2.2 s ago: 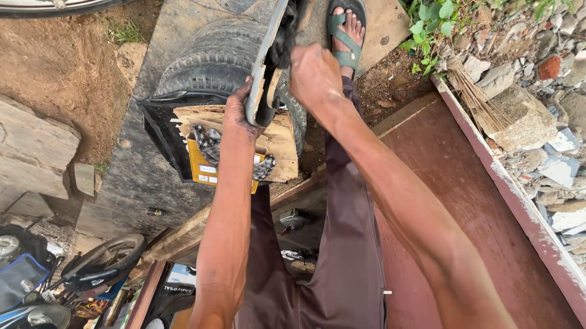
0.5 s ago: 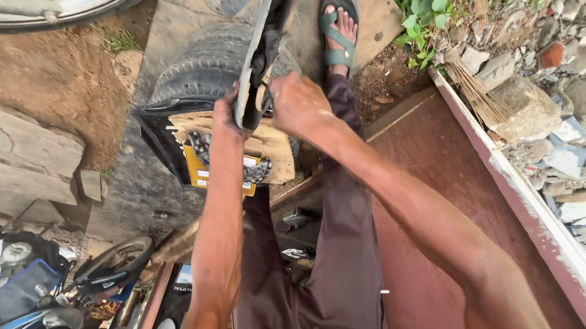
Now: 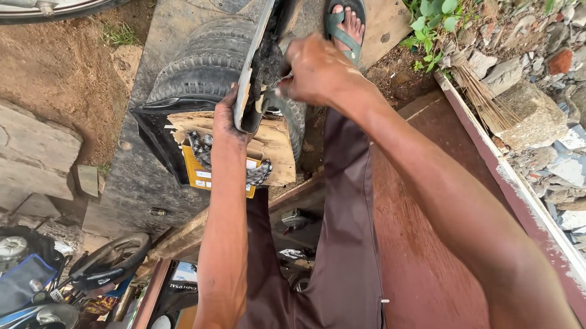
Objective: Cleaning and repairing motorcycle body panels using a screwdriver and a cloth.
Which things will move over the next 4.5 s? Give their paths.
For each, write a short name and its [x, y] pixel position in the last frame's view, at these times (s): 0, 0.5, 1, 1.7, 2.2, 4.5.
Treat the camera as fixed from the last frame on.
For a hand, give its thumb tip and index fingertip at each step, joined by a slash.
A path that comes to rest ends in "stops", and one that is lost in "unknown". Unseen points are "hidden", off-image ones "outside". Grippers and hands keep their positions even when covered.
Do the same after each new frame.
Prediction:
red-handled screwdriver: [279, 84] [291, 109] [286, 122] [284, 104] [276, 116] hidden
dark greasy cloth: [270, 71] [260, 97] [248, 97] [262, 85] [250, 104] [262, 58]
right hand: [289, 84]/[295, 71] [320, 110]/[316, 97] [308, 140]/[300, 129] [286, 120]/[285, 107] [301, 106]/[302, 92] [289, 70]/[300, 78]

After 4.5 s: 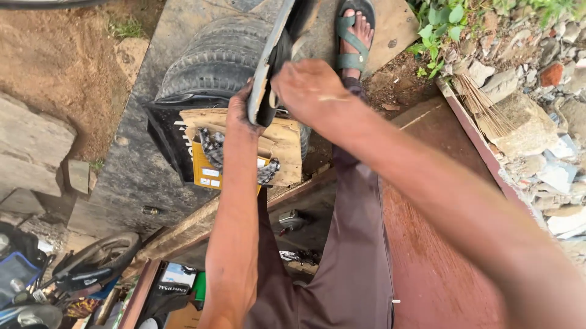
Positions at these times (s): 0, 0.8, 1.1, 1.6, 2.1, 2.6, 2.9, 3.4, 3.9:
long grey metal chain guard: [277, 44] [293, 21] [292, 21] [285, 31] [281, 31] [286, 28] [285, 32] [282, 35] [287, 26]
red-handled screwdriver: hidden [340, 38] outside hidden hidden hidden hidden hidden hidden
dark greasy cloth: [282, 53] outside outside outside outside outside outside outside outside
right hand: [307, 66]/[318, 74] [349, 57]/[344, 38] outside outside outside [298, 69]/[295, 66] [324, 29]/[322, 29] [308, 35]/[306, 24] [294, 68]/[289, 70]

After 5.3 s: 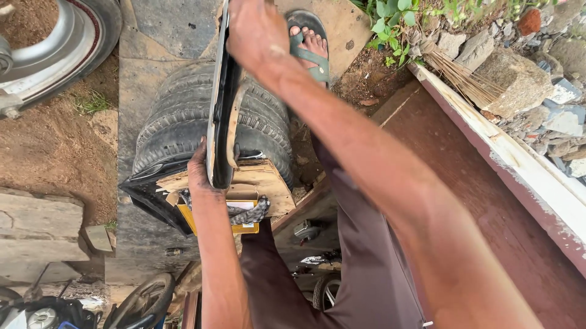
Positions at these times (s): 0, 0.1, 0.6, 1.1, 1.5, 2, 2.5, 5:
left hand: [205, 138]/[212, 132] [205, 136]/[212, 131] [205, 136]/[211, 129] [206, 134]/[213, 128] [206, 136]/[212, 131] [203, 142]/[211, 136] [212, 147]/[232, 145] [195, 172]/[220, 168]
right hand: [247, 35]/[244, 27] [239, 63]/[235, 53] [227, 81]/[227, 76] [235, 83]/[227, 78] [248, 11]/[246, 8] [273, 6]/[276, 9] outside unknown

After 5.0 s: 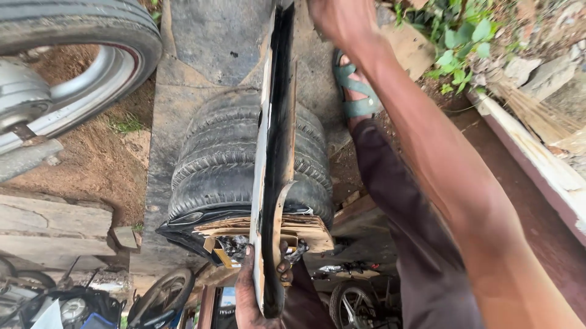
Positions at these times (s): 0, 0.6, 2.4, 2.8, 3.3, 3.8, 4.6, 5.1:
long grey metal chain guard: [277, 155] [280, 162] [279, 160] [279, 161] [273, 168] [272, 168] [275, 159] [274, 158]
red-handled screwdriver: hidden [369, 39] [301, 55] [303, 55] [304, 54] hidden hidden hidden
dark greasy cloth: hidden [309, 43] [285, 37] [291, 41] [280, 51] hidden hidden [285, 86]

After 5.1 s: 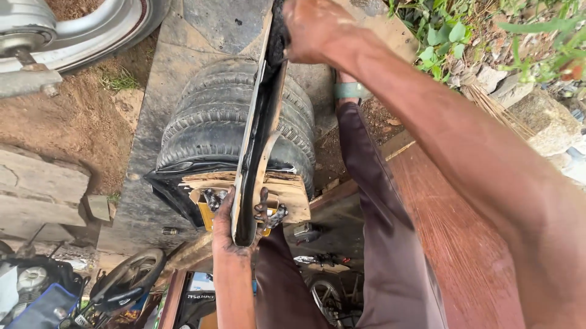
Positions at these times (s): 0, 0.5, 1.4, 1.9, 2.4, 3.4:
long grey metal chain guard: [261, 114] [262, 114] [261, 121] [240, 126] [150, 184] [153, 308]
dark greasy cloth: [277, 38] [278, 22] outside outside hidden hidden
left hand: [231, 189]/[245, 182] [233, 183]/[247, 176] [232, 190]/[250, 182] [204, 223]/[225, 214] outside/[112, 306] outside
right hand: [296, 58]/[301, 36] [281, 27]/[278, 25] [279, 30]/[271, 32] outside outside [349, 298]/[369, 243]

